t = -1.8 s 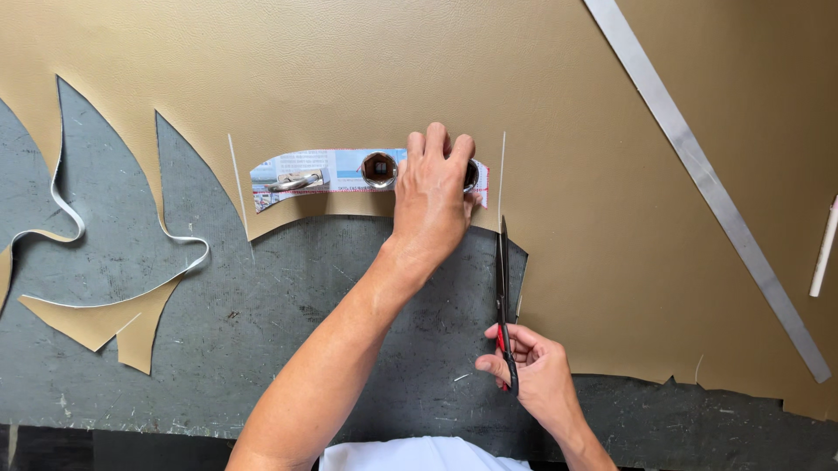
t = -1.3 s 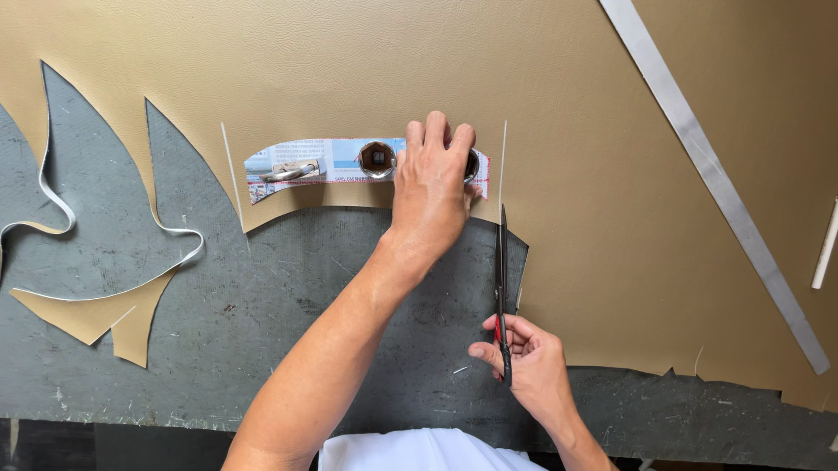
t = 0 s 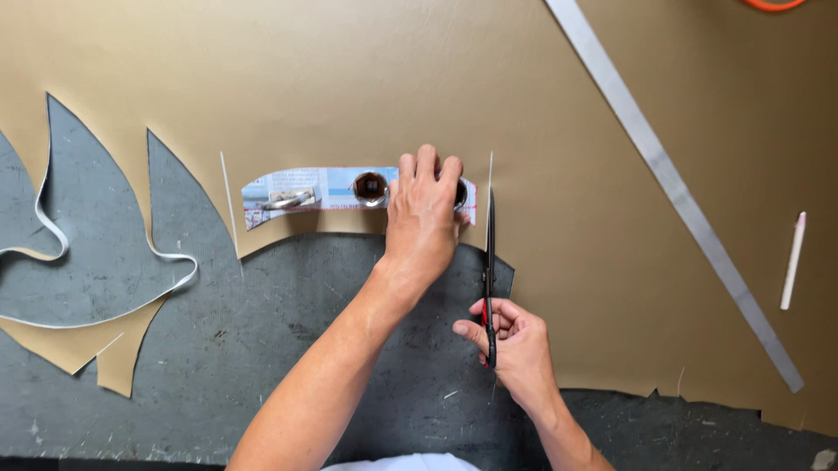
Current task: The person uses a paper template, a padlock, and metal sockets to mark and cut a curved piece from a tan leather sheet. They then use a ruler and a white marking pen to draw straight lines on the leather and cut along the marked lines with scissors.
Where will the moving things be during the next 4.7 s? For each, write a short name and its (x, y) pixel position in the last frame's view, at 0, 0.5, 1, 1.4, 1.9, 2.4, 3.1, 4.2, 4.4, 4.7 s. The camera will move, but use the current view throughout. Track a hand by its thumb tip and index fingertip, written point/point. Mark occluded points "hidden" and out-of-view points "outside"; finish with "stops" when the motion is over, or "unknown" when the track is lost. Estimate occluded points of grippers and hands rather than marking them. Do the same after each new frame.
black and red scissors: (490, 281) (512, 278) (579, 226) (578, 245) (584, 227) (581, 218) (580, 183) (552, 141) (552, 140) (541, 137)
left hand: (456, 217)/(454, 176) (474, 203)/(441, 150) (477, 201)/(447, 162) (482, 200)/(452, 163) (484, 202)/(453, 161) (483, 202)/(454, 165) (480, 203)/(451, 158) (492, 200)/(453, 152) (493, 213)/(432, 179) (435, 184)/(362, 160)
right hand: (457, 326)/(471, 314) (500, 327)/(499, 317) (590, 284)/(594, 261) (600, 295)/(583, 280) (599, 281)/(601, 258) (598, 273)/(601, 250) (599, 238)/(604, 214) (596, 191)/(590, 160) (602, 186)/(595, 161) (578, 184)/(580, 154)

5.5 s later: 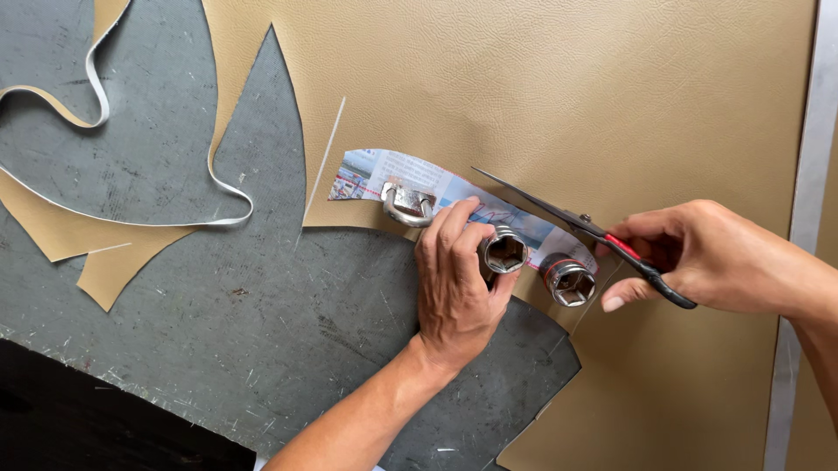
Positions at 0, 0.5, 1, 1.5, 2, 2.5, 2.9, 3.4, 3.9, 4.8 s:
black and red scissors: (587, 228) (564, 208) (548, 191) (540, 165) (532, 143) (514, 124) (507, 119) (499, 109) (658, 333) (323, 308)
left hand: (516, 258)/(491, 223) (518, 260)/(490, 223) (519, 257)/(493, 222) (519, 257)/(494, 220) (523, 258)/(499, 217) (517, 256)/(499, 215) (513, 249)/(496, 214) (518, 248)/(495, 214) (503, 297)/(482, 239) (352, 177)/(355, 157)
right hand: (614, 305)/(628, 274) (577, 289)/(597, 257) (566, 270)/(572, 228) (573, 246)/(578, 202) (580, 219)/(578, 172) (577, 193)/(572, 149) (573, 184)/(568, 141) (564, 179)/(556, 134) (644, 419)/(650, 372) (269, 360)/(288, 336)

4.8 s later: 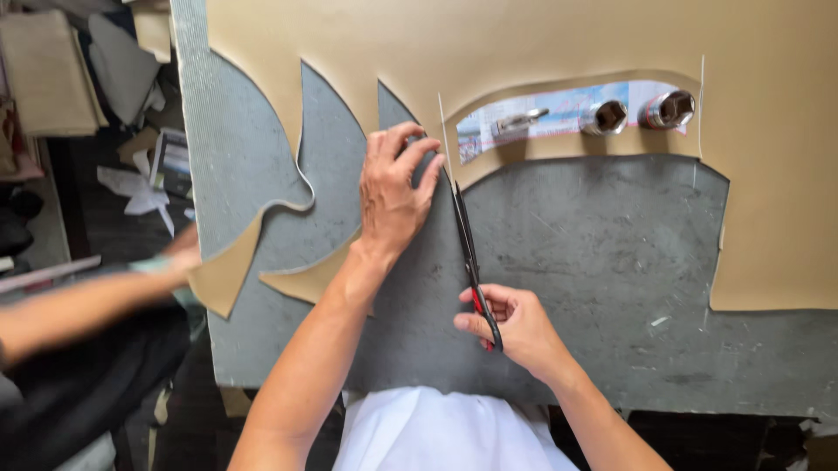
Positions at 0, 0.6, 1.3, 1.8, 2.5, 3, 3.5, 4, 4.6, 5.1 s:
black and red scissors: (473, 270) (467, 258) (457, 247) (450, 233) (444, 218) (449, 224) (532, 319) (556, 342) (589, 368) (572, 374)
curved tan leather piece: (576, 131) (576, 131) (576, 131) (576, 131) (576, 131) (576, 131) (565, 128) (565, 156) (556, 284) (610, 310)
printed paper template: (566, 111) (566, 111) (566, 111) (566, 111) (566, 111) (566, 111) (566, 113) (559, 143) (547, 277) (619, 323)
silver padlock: (519, 123) (519, 123) (519, 123) (519, 123) (519, 123) (519, 123) (512, 121) (498, 187) (536, 340) (547, 344)
smaller metal socket: (604, 118) (604, 118) (604, 118) (604, 118) (604, 118) (604, 118) (606, 123) (581, 136) (545, 258) (558, 276)
larger metal socket: (668, 110) (668, 110) (668, 110) (668, 110) (668, 110) (668, 110) (676, 122) (654, 112) (572, 215) (572, 224)
left hand: (439, 160)/(433, 145) (438, 151)/(428, 134) (429, 142)/(423, 127) (423, 139)/(419, 123) (419, 142)/(417, 126) (432, 152)/(423, 130) (451, 176)/(474, 147) (470, 247)/(489, 227) (553, 407)/(580, 370) (570, 241)/(586, 192)
right hand: (456, 320)/(461, 304) (441, 309)/(452, 292) (430, 296)/(443, 280) (422, 283)/(438, 270) (415, 264)/(433, 252) (423, 282)/(439, 265) (500, 363)/(510, 347) (521, 380)/(530, 364) (562, 399)/(564, 386) (542, 409)/(548, 394)

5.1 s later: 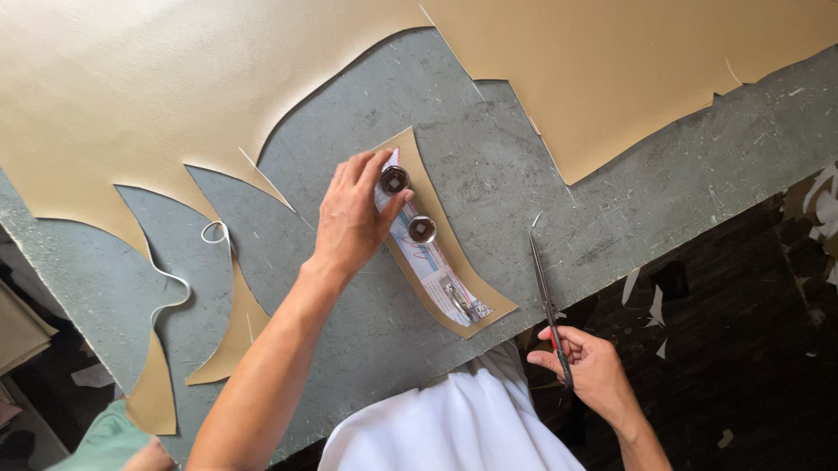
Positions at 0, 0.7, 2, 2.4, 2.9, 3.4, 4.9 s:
black and red scissors: (547, 307) (508, 329) (506, 330) (572, 345) (571, 324) (563, 319) (529, 328)
silver padlock: (458, 297) (458, 297) (428, 287) (436, 289) hidden hidden hidden
smaller metal socket: (422, 229) (416, 220) (391, 219) stops
larger metal socket: (393, 179) (375, 162) stops
left hand: (411, 193)/(389, 146) (418, 248)/(431, 204) (436, 302)/(416, 279) (454, 287)/(427, 255) (465, 295)/(428, 253) (464, 295)/(428, 254) (451, 294)/(426, 252)
right hand: (532, 356)/(539, 339) (505, 380)/(511, 361) (511, 384)/(518, 361) (584, 393)/(586, 361) (594, 376)/(585, 346) (588, 375)/(580, 345) (557, 369)/(540, 358)

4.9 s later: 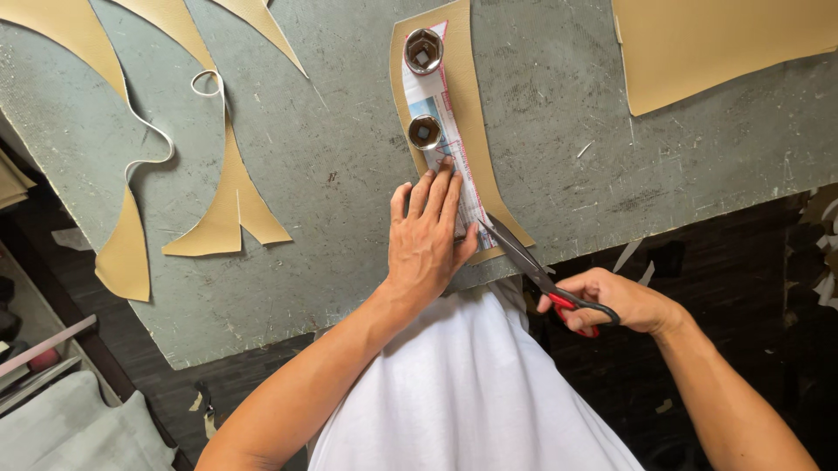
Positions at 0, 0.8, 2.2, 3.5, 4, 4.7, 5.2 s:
black and red scissors: (542, 280) (595, 309) (582, 288) (560, 286) (548, 283) (533, 277) (525, 280)
left hand: (470, 228)/(454, 174) (479, 245)/(455, 172) stops
right hand: (563, 326)/(544, 312) (603, 364)/(598, 334) (590, 344)/(594, 319) (565, 344)/(569, 318) (546, 341)/(550, 315) (524, 334)/(532, 311) (507, 327)/(517, 306)

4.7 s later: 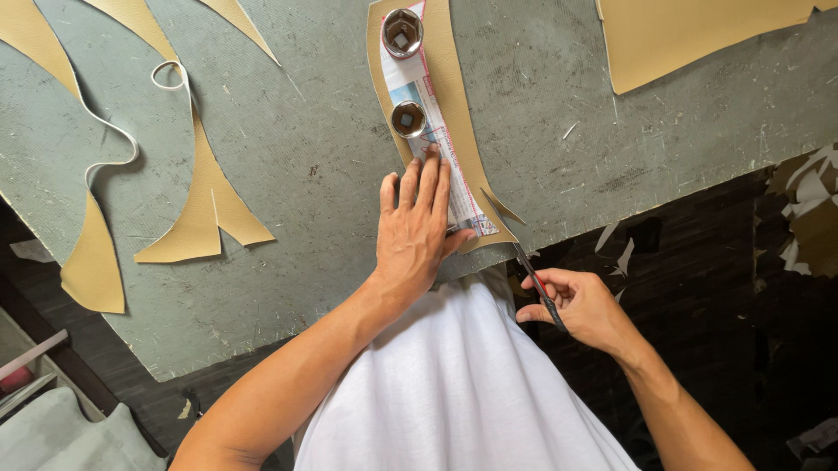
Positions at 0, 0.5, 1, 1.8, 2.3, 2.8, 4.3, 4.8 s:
black and red scissors: (524, 259) (516, 263) (510, 261) (496, 237) (491, 227) (487, 212) (479, 184) (473, 167)
larger metal socket: (402, 33) (402, 33) (402, 33) (402, 33) (402, 33) (402, 33) (417, 40) (416, 46)
left hand: (471, 235)/(440, 163) (472, 235)/(439, 163) (472, 234)/(441, 161) (471, 237)/(439, 163) (470, 239)/(442, 165) (466, 241)/(442, 164) (414, 79)/outside (417, 77)/(426, 14)
right hand: (518, 316)/(524, 293) (501, 310)/(509, 289) (490, 302)/(502, 282) (477, 287)/(490, 270) (472, 277)/(483, 261) (467, 263)/(477, 252) (457, 241)/(471, 231) (451, 223)/(462, 215)

